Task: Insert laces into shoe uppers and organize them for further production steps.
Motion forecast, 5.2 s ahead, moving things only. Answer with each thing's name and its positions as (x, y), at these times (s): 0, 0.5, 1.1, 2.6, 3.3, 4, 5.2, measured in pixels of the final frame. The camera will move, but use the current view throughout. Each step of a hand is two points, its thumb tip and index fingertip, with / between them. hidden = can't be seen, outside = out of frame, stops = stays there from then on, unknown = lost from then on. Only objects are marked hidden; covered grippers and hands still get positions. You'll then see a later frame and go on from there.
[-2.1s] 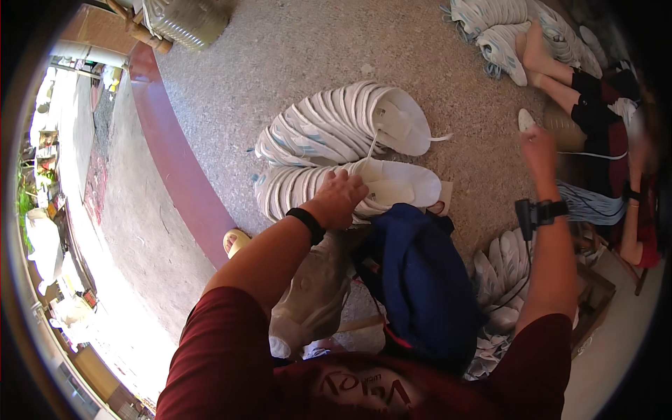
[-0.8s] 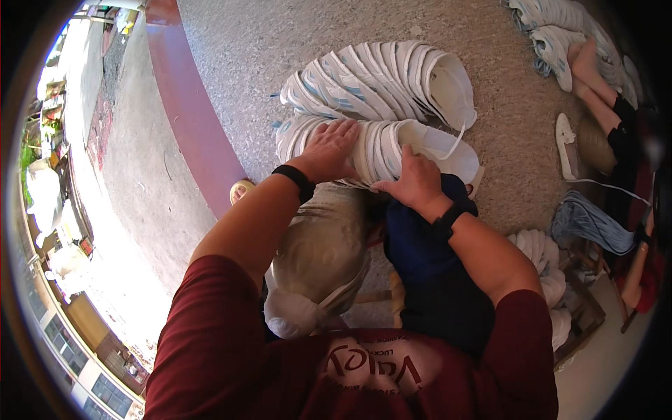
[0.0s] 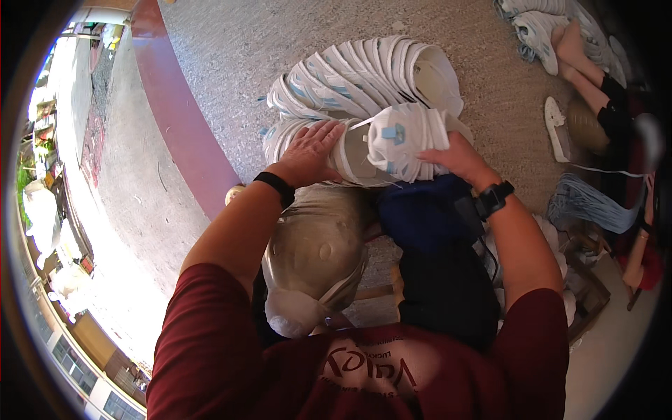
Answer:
small stack of white shoe uppers: (413, 141) (469, 153) (109, 297) (130, 288) (167, 351) (187, 361) (194, 366)
dark blue cloth: (425, 213) (425, 213) (425, 213) (541, 279) (406, 319) outside (389, 334)
left hand: (335, 176)/(343, 124) (402, 209)/(396, 141) (136, 403)/(91, 304) (131, 312)/(123, 300) (201, 387)/(182, 373) (232, 405)/(212, 395) (244, 412)/(221, 407)
right hand: (419, 154)/(418, 137) (456, 234)/(465, 197) (205, 412)/(193, 393) (612, 262)/(612, 252) (400, 316)/(421, 283) outside (382, 322)/(397, 296)

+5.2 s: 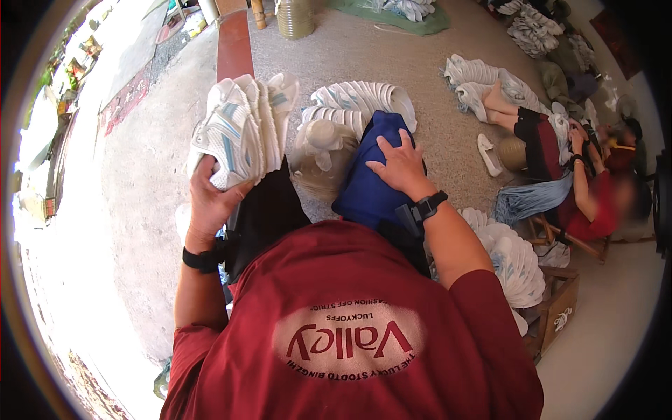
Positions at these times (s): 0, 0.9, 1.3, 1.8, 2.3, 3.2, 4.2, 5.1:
small stack of white shoe uppers: (242, 128) (320, 126) (322, 127) (322, 125) (325, 131) (320, 134) stops
light blue shoelace: hidden hidden hidden hidden hidden hidden (201, 252) (141, 185)
left hand: (248, 182)/(234, 160) (337, 180)/(347, 161) (346, 201)/(356, 183) (314, 139)/(303, 128) (315, 151)/(315, 134) (225, 251)/(217, 243) (189, 244)/(188, 243) (111, 147)/(121, 133)
right hand: (373, 167)/(383, 138) (320, 157)/(336, 123) (322, 158)/(337, 120) (324, 161)/(330, 123) (345, 163)/(341, 127) (391, 150)/(394, 130) (393, 146)/(395, 127) (302, 145)/(292, 109)

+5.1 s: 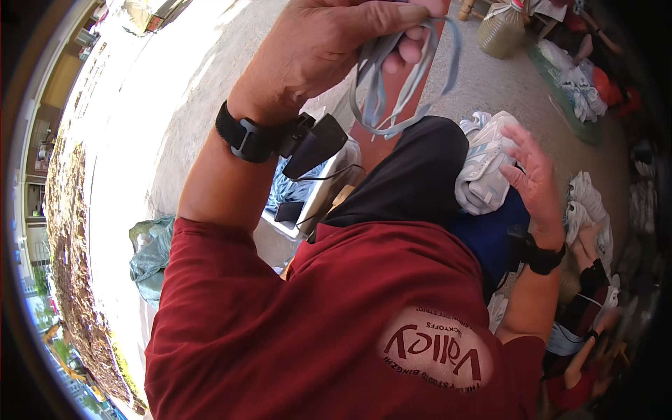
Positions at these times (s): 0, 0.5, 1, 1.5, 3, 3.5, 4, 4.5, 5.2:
light blue shoelace: (399, 79) (513, 144) (540, 195) (478, 189) (490, 168) (499, 156) (488, 157) stops
left hand: (407, 8)/(427, 10) (484, 77)/(490, 78) (470, 94)/(473, 94) (297, 76)/(296, 81) (505, 173)/(503, 157) (493, 157)/(490, 158) (483, 152)/(477, 150) (488, 153)/(482, 156) (491, 155)/(483, 152)
right hand: (504, 174)/(510, 136) (579, 210)/(575, 200) (583, 260)/(582, 261) (568, 266)/(568, 273) (490, 177)/(488, 178) (502, 161)/(504, 169) (491, 163)/(497, 165) (488, 162)/(496, 166) (488, 162)/(491, 162)

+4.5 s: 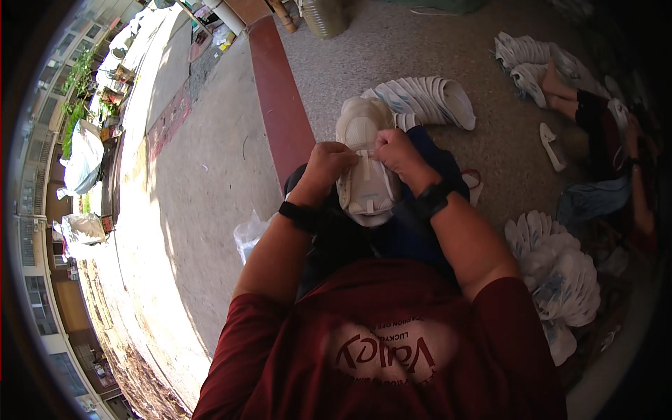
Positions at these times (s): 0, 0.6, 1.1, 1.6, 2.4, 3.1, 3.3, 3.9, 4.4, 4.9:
light blue shoelace: (364, 154) (368, 152) (368, 150) (365, 150) (359, 144) (352, 161) (353, 158) (351, 163) stops
left hand: (355, 156)/(354, 163) (361, 152)/(355, 155) (359, 152)/(356, 154) (321, 172)/(316, 162) (259, 174)/(261, 172) (185, 259)/(184, 255) (172, 283)/(172, 280) (242, 161)/(247, 166) (281, 141)/(288, 154) (285, 156)/(298, 160)
right hand: (372, 155)/(379, 152) (374, 152)/(378, 148) (377, 157)/(373, 146) (403, 140)/(402, 141) (475, 111)/(479, 116) (646, 263)/(646, 263) (621, 237)/(620, 242) (348, 204)/(351, 216) (316, 219)/(312, 225) (380, 164)/(378, 171)

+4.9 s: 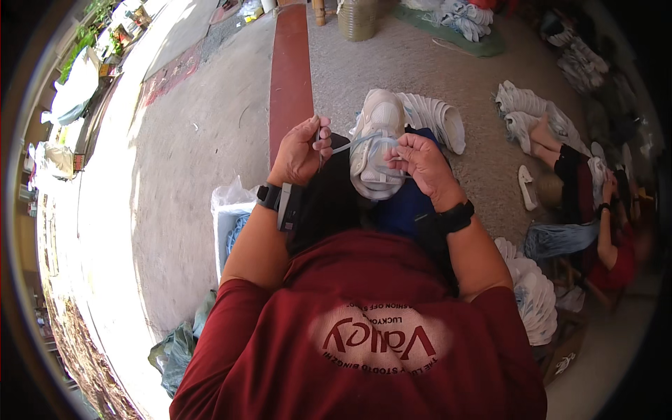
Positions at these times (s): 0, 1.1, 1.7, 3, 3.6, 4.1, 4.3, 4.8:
light blue shoelace: (368, 138) (382, 133) (379, 136) (375, 135) (385, 133) stops
left hand: (313, 116)/(324, 122) (362, 133)/(368, 139) (349, 131)/(354, 135) (348, 131)/(352, 131) (384, 144)/(386, 139) (382, 147)/(384, 142) stops
right hand: (397, 145)/(394, 150) (397, 130)/(399, 134) (397, 135)/(403, 141) (388, 132)/(395, 131) (388, 141)/(393, 137) (391, 140)/(392, 138) (396, 140)/(395, 138) (388, 139)/(391, 137)

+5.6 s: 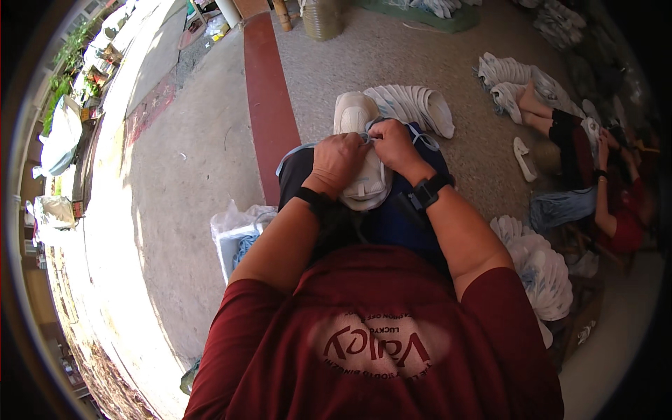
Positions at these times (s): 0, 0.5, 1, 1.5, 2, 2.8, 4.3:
light blue shoelace: (366, 136) (366, 135) (361, 155) (350, 170) (307, 145) (347, 132) (354, 138)
left hand: (367, 146)/(357, 147) (359, 147)/(354, 146) (377, 231)/(370, 226) (352, 179)/(348, 176) (260, 150)/(265, 157) (341, 132)/(339, 130) (347, 143)/(351, 136)
right hand: (376, 141)/(371, 138) (373, 140)/(371, 139) (375, 135)/(375, 132) (354, 173)/(359, 175) (336, 138)/(340, 141) (362, 148)/(355, 133) (358, 142)/(364, 136)

